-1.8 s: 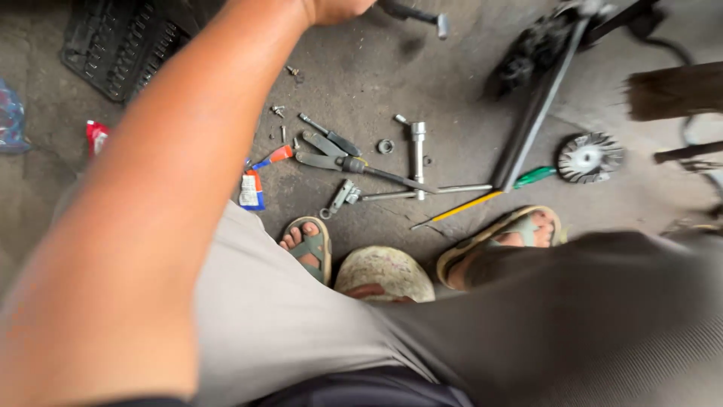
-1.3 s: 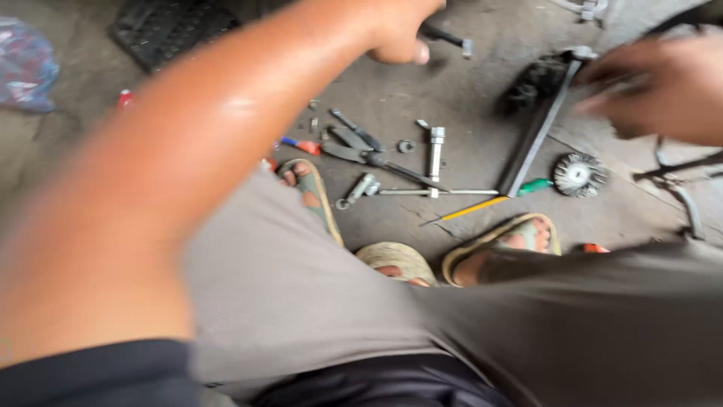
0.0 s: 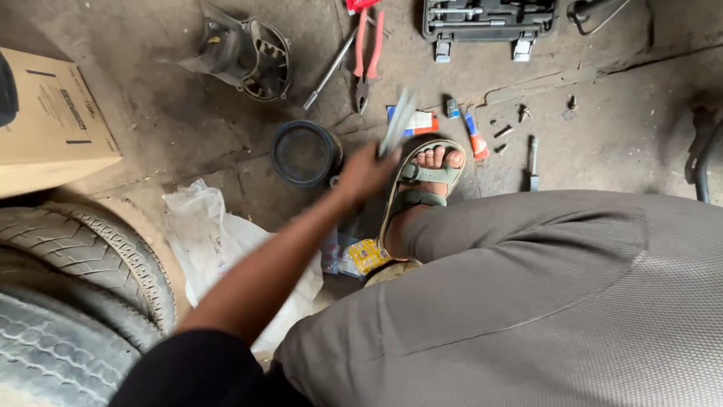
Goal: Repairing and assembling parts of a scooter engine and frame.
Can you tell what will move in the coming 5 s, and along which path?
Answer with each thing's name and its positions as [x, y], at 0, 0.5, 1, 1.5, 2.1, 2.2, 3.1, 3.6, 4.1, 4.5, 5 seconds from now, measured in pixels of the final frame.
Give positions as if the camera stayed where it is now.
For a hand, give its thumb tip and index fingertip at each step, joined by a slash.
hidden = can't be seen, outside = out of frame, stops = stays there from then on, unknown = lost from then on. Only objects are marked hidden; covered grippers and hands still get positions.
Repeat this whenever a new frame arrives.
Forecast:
Y-shaped metal holder tool: [387, 145] [384, 209] hidden hidden hidden hidden hidden hidden hidden hidden hidden
black and chrome hand wrench: [566, 174] [566, 174] [566, 174] [553, 211] [518, 234] [522, 243] [513, 238] [522, 234] [507, 240] [515, 227] [526, 246]
large chrome T-bar socket wrench: [591, 281] [591, 281] [591, 281] [591, 281] [581, 292] [581, 295] [531, 301] [541, 297] stops
large steel nut: [585, 242] [585, 242] [585, 242] [585, 242] [585, 242] [585, 242] [585, 242] [591, 269] [630, 197] [643, 189] [643, 189]
left hand: [400, 151]/[387, 153] [393, 212]/[377, 210] [458, 141]/[443, 141] [513, 252]/[515, 221] [519, 257]/[512, 235] [505, 270]/[513, 237] [515, 260]/[509, 243] [524, 255]/[511, 241] [511, 249]/[508, 235] [518, 239]/[510, 225] [564, 193]/[592, 184]
right hand: [474, 183]/[484, 171] [478, 205]/[486, 200] [532, 245]/[542, 245] [536, 236]/[553, 232] [560, 295]/[564, 311] [556, 296]/[565, 309] [531, 296]/[543, 309] [566, 260]/[584, 259] [582, 194]/[587, 194] [617, 257]/[623, 248] [601, 258]/[607, 263]

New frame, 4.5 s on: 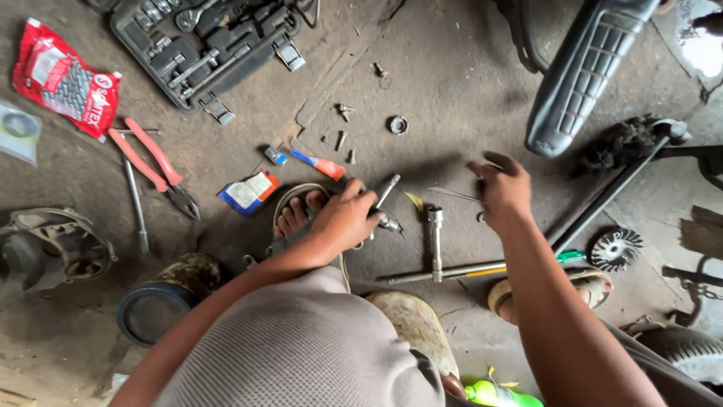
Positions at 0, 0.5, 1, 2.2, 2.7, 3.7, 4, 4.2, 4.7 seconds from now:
black and chrome hand wrench: [377, 203] [403, 211] stops
small chrome bit socket: [481, 174] [484, 175] [485, 215] hidden [445, 191] [569, 233] hidden hidden hidden
small sliding T-handle driver: hidden hidden hidden hidden [319, 140] outside hidden hidden hidden
left hand: [382, 215]/[370, 206] [388, 149]/[403, 125] [360, 161]/[365, 150] [326, 173]/[313, 165] [325, 143]/[316, 133] [487, 164]/[481, 156] unknown
right hand: [473, 166]/[476, 152] [470, 170]/[481, 169] [479, 224]/[488, 231] [390, 166]/[417, 156] [439, 189]/[438, 188] [541, 209]/[530, 192] unknown

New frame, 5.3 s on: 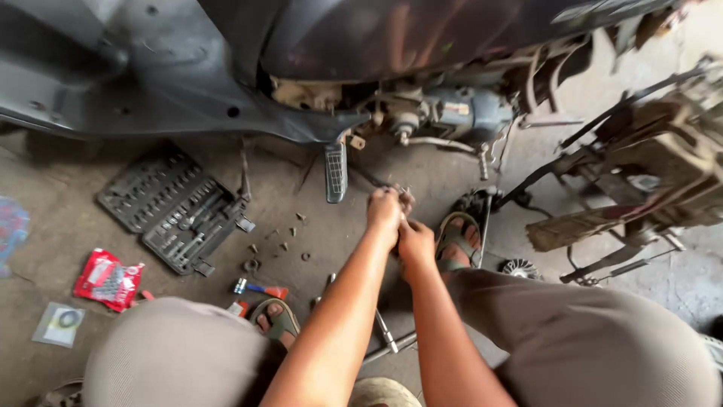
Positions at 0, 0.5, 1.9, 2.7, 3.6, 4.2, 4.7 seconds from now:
small sliding T-handle driver: [403, 198] [378, 180] [381, 171] [372, 166] [370, 169] [365, 175] [374, 173]
left hand: [391, 188]/[400, 191] [374, 171]/[374, 172] [366, 175]/[381, 171] [376, 179]/[383, 188] [371, 176]/[374, 183] [358, 185]/[367, 187] [370, 164]/[379, 165]
right hand: [402, 217]/[397, 222] [391, 192]/[389, 193] [398, 176]/[406, 187] [372, 194]/[376, 205] [379, 181]/[379, 165] [373, 185]/[388, 180] [383, 187]/[386, 191]

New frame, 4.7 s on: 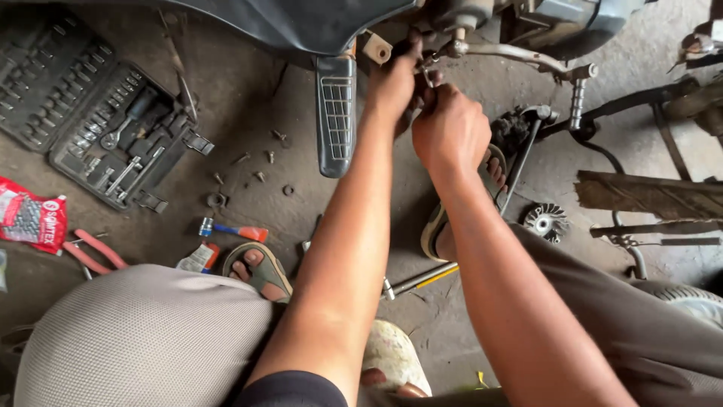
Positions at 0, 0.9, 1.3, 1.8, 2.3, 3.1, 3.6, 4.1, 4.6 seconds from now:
small sliding T-handle driver: [428, 75] [401, 57] [409, 95] [383, 190] stops
left hand: [418, 43]/[430, 44] [386, 60]/[413, 52] [405, 103]/[400, 111] [406, 100]/[403, 111] [440, 51]/[443, 64] [441, 43]/[444, 71] [435, 45]/[458, 56] [437, 50]/[453, 66] [443, 36]/[444, 73]
right hand: [435, 97]/[437, 102] [417, 96]/[424, 87] [436, 73]/[435, 88] [439, 47]/[446, 57] [473, 79]/[471, 82] [517, 109]/[529, 74] [508, 91]/[522, 58] [510, 86]/[523, 57] [509, 96]/[524, 69]

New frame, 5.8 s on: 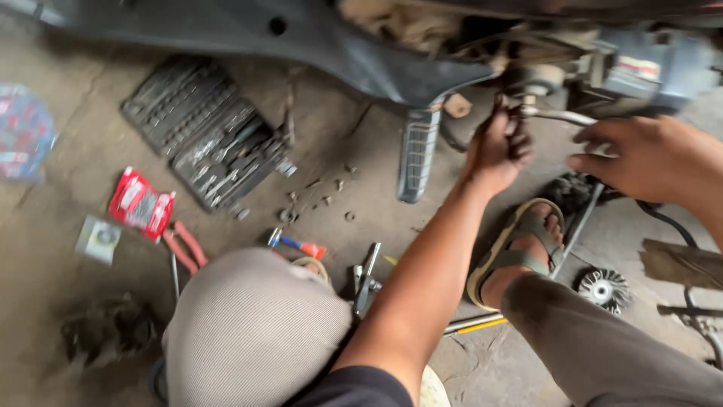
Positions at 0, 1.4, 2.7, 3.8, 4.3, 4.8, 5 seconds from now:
metal kick-start lever: [582, 120] [589, 117] [558, 108] [575, 135] [571, 135] [581, 137] [580, 135]
left hand: [499, 103]/[511, 122] [386, 153]/[380, 167] [516, 118]/[521, 102] [530, 103]/[507, 126] [537, 113]/[506, 137] [534, 140]/[523, 124] [538, 134]/[525, 118]
right hand: [575, 164]/[587, 143] [572, 129]/[588, 104] [550, 121]/[562, 116] [636, 151]/[631, 153] [631, 158]/[625, 160] [637, 158]/[627, 158] [638, 158]/[627, 157]

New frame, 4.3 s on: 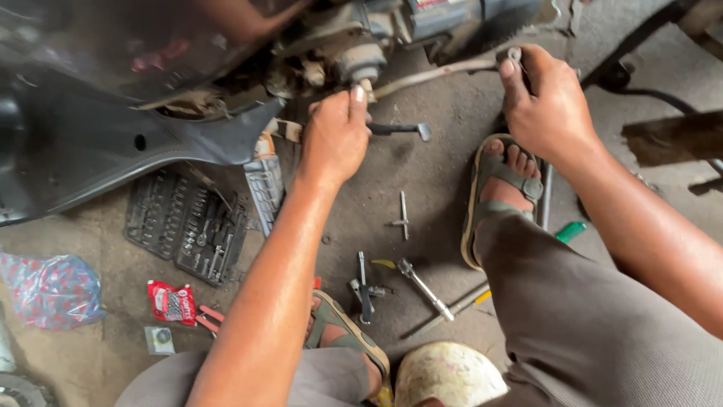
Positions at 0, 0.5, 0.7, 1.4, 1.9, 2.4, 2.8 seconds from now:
left hand: [362, 89]/[365, 119] [380, 113]/[368, 101] [384, 103]/[367, 94] [382, 104]/[360, 105] [376, 106]/[358, 106] [359, 119]/[353, 111] [356, 114]/[352, 109]

